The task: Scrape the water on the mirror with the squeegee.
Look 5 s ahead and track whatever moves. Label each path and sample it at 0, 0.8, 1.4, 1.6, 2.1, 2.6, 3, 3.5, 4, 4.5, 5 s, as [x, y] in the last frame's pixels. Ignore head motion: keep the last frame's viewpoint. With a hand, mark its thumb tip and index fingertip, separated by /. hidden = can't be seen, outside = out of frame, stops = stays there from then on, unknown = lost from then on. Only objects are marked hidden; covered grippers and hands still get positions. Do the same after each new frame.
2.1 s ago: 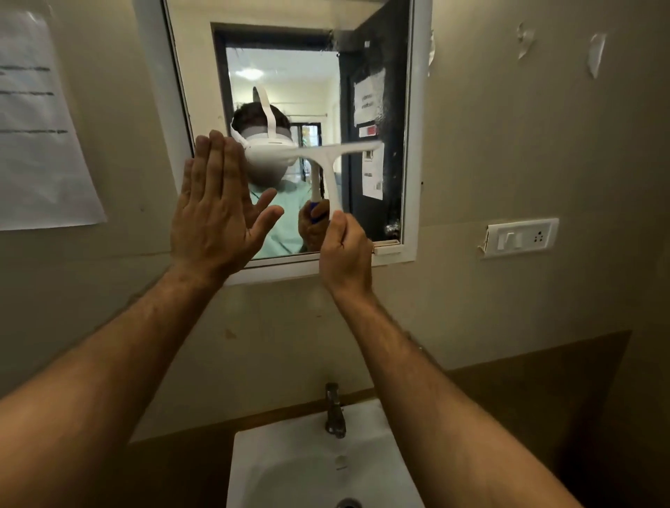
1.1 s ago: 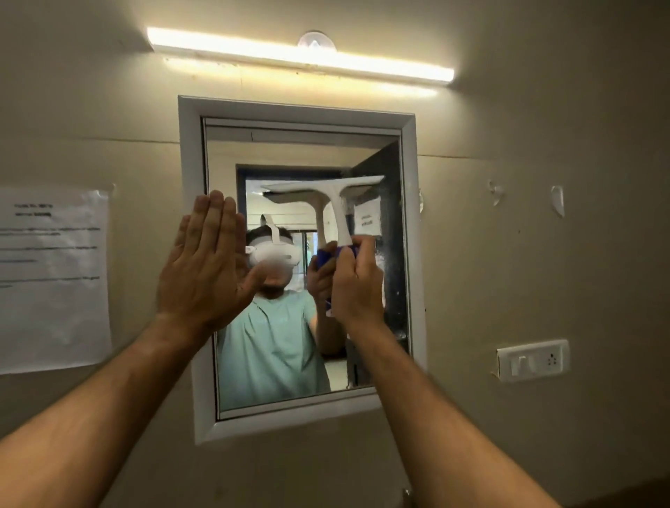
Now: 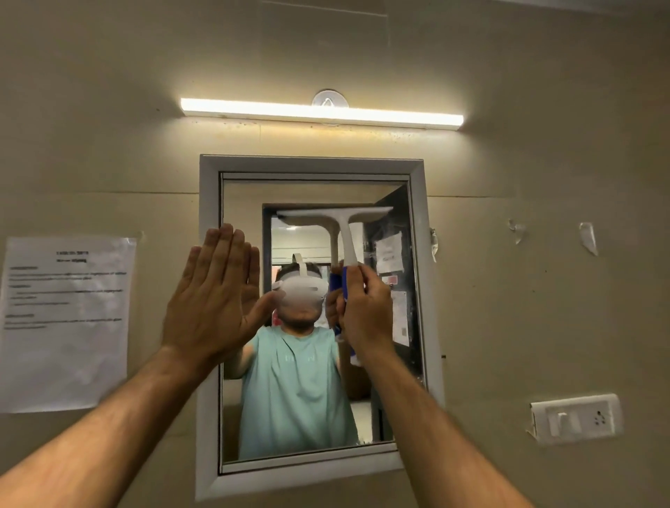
white squeegee with blue grip: [347, 235] [353, 208] [358, 220] [357, 260] [363, 242] [362, 265] [364, 316] [367, 348] [373, 375] [379, 399] [383, 418]
left hand: [277, 289]/[237, 233] [298, 295]/[261, 237] [310, 304]/[276, 245] [306, 309]/[275, 251] [312, 303]/[278, 246] [323, 312]/[288, 252] [319, 335]/[288, 274] [309, 355]/[276, 294] [307, 374]/[274, 312] [309, 401]/[272, 340] [308, 437]/[266, 376]
right hand: [352, 265]/[335, 271] [359, 236]/[341, 248] [366, 247]/[347, 265] [369, 294]/[352, 308] [374, 269]/[357, 286] [375, 294]/[356, 311] [378, 352]/[361, 359] [385, 393]/[370, 392] [390, 420]/[373, 419] [396, 442]/[376, 450] [398, 466]/[383, 474]

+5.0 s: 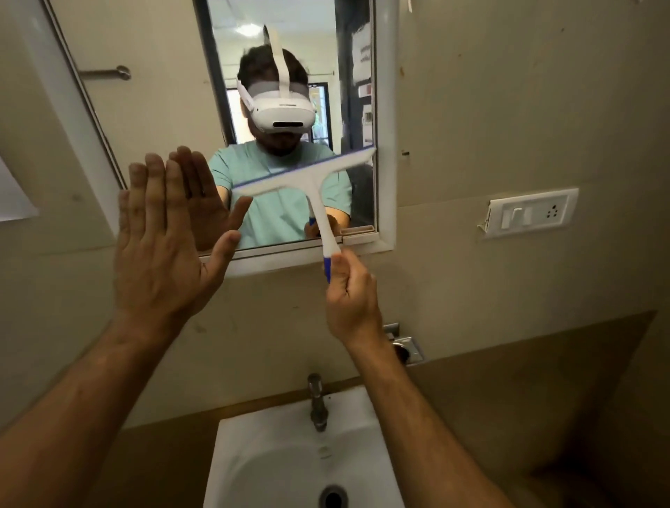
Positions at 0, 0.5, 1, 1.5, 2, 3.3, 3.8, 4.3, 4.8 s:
white squeegee with blue grip: [318, 205] [318, 201] [316, 206] [323, 245] [326, 265] [317, 192] [320, 198] [314, 157] [312, 126]
left hand: [231, 227]/[165, 162] [228, 230]/[165, 162] [233, 228]/[170, 160] [241, 232]/[178, 172] [255, 241]/[201, 184] [257, 237]/[195, 168] [240, 203]/[175, 132] [231, 156]/[161, 78] [229, 136]/[152, 57]
right hand: [332, 248]/[317, 257] [332, 246]/[312, 245] [324, 252]/[306, 259] [334, 289]/[322, 300] [337, 311]/[325, 319] [332, 237]/[316, 248] [333, 247]/[318, 262] [330, 206]/[314, 221] [333, 178]/[316, 193]

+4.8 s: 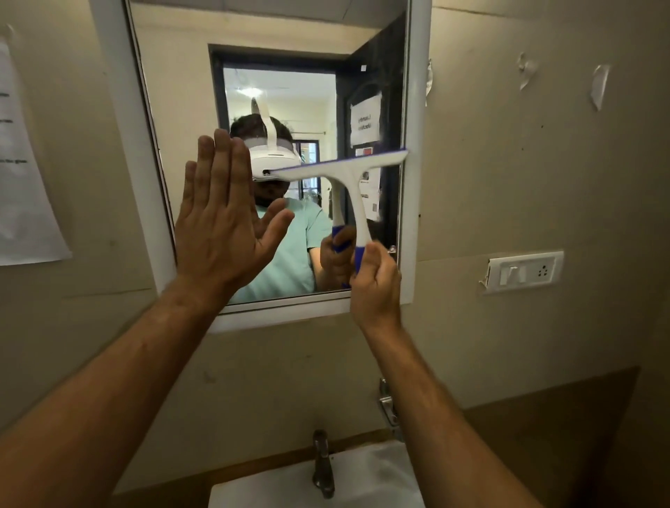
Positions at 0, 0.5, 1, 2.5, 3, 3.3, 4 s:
white squeegee with blue grip: [355, 196] [353, 154] [344, 22] [358, 117] [355, 213] [363, 198] [346, 306]
left hand: [285, 202]/[231, 137] [293, 185]/[239, 115] [289, 155]/[232, 77] [295, 171]/[244, 96] [285, 222]/[235, 153] [279, 255]/[223, 192] [279, 339]/[225, 277]
right hand: [371, 240]/[353, 252] [368, 199]/[350, 214] [361, 76]/[348, 84] [368, 166]/[350, 176] [364, 261]/[351, 254] [373, 245]/[360, 248] [353, 356]/[344, 365]

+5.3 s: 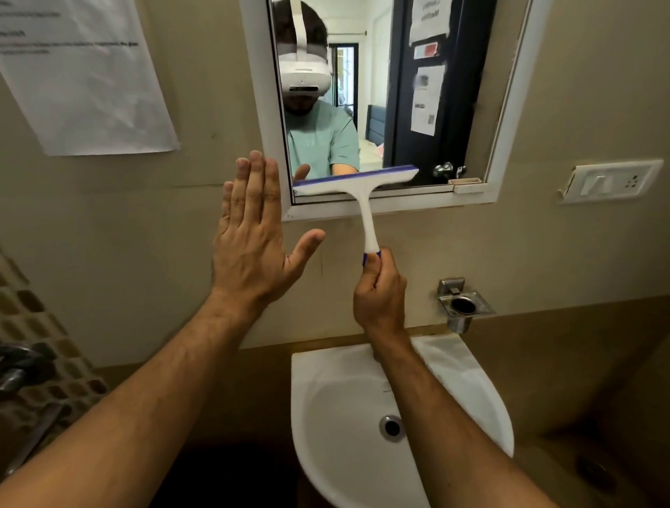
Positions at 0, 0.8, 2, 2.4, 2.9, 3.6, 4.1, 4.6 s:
white squeegee with blue grip: [365, 209] [367, 134] [371, 77] outside outside outside outside outside
left hand: [320, 223]/[265, 159] [316, 184]/[250, 113] [319, 125]/[241, 38] [322, 77]/outside outside [336, 58]/outside [322, 80]/outside [319, 95]/[250, 15]
right hand: [371, 254]/[365, 260] [373, 185]/[365, 187] [375, 135]/[368, 134] [384, 48]/[370, 68] outside outside [382, 21]/[368, 41] [379, 63]/[363, 78]

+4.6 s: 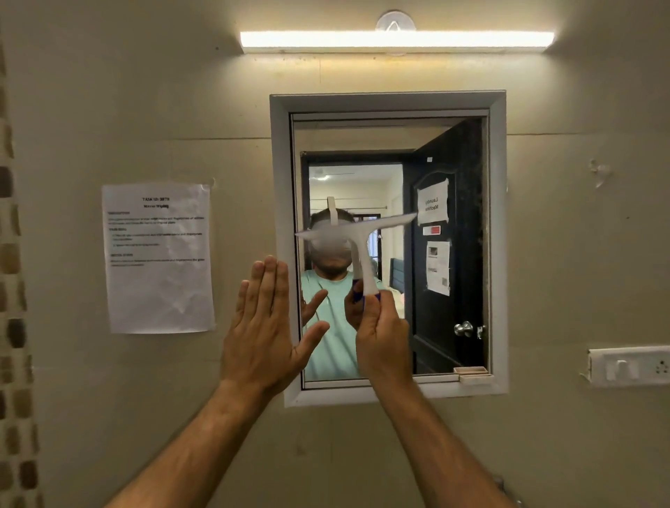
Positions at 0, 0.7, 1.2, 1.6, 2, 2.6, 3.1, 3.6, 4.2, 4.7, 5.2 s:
white squeegee with blue grip: [362, 249] [360, 184] [367, 164] [371, 154] [387, 221] [449, 281] [452, 303] [458, 364] [443, 225] [452, 230] [453, 323]
left hand: [324, 317]/[280, 264] [331, 291]/[288, 236] [333, 265]/[288, 212] [347, 268]/[306, 212] [376, 276]/[333, 221] [410, 294]/[366, 239] [419, 309]/[371, 250] [430, 349]/[375, 286] [450, 333]/[392, 271] [442, 306]/[395, 246] [450, 345]/[393, 283]
right hand: [370, 296]/[362, 294] [365, 220]/[360, 225] [371, 196]/[365, 201] [374, 189]/[369, 196] [398, 255]/[390, 262] [460, 323]/[446, 324] [466, 352]/[452, 341] [476, 419]/[464, 424] [457, 258]/[446, 267] [466, 264]/[452, 270] [470, 366]/[458, 350]

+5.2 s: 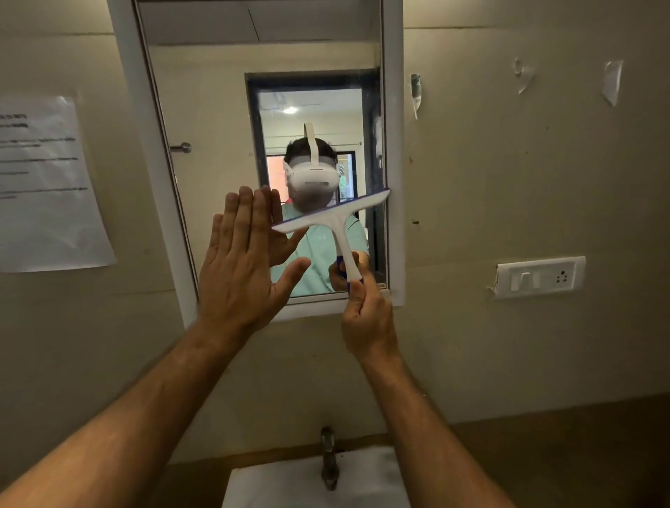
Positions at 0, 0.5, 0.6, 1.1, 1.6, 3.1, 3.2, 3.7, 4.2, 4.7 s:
white squeegee with blue grip: [341, 239] [344, 292] [344, 298] [344, 321] [330, 323] [227, 183] [234, 203] [247, 275] [250, 311] [257, 329]
left hand: [308, 255]/[260, 196] [298, 290]/[250, 231] [296, 297]/[248, 235] [291, 316]/[245, 252] [243, 324]/[199, 264] [134, 300]/[87, 237] [134, 303]/[88, 239] [144, 320]/[98, 254] [124, 345]/[80, 269] [122, 364]/[86, 288]
right hand: [352, 279]/[350, 266] [355, 334]/[349, 345] [355, 340]/[348, 351] [352, 364]/[345, 377] [338, 365]/[328, 380] [232, 223]/[237, 232] [242, 244]/[240, 254] [255, 318]/[252, 327] [257, 352]/[250, 364] [263, 368]/[258, 381]

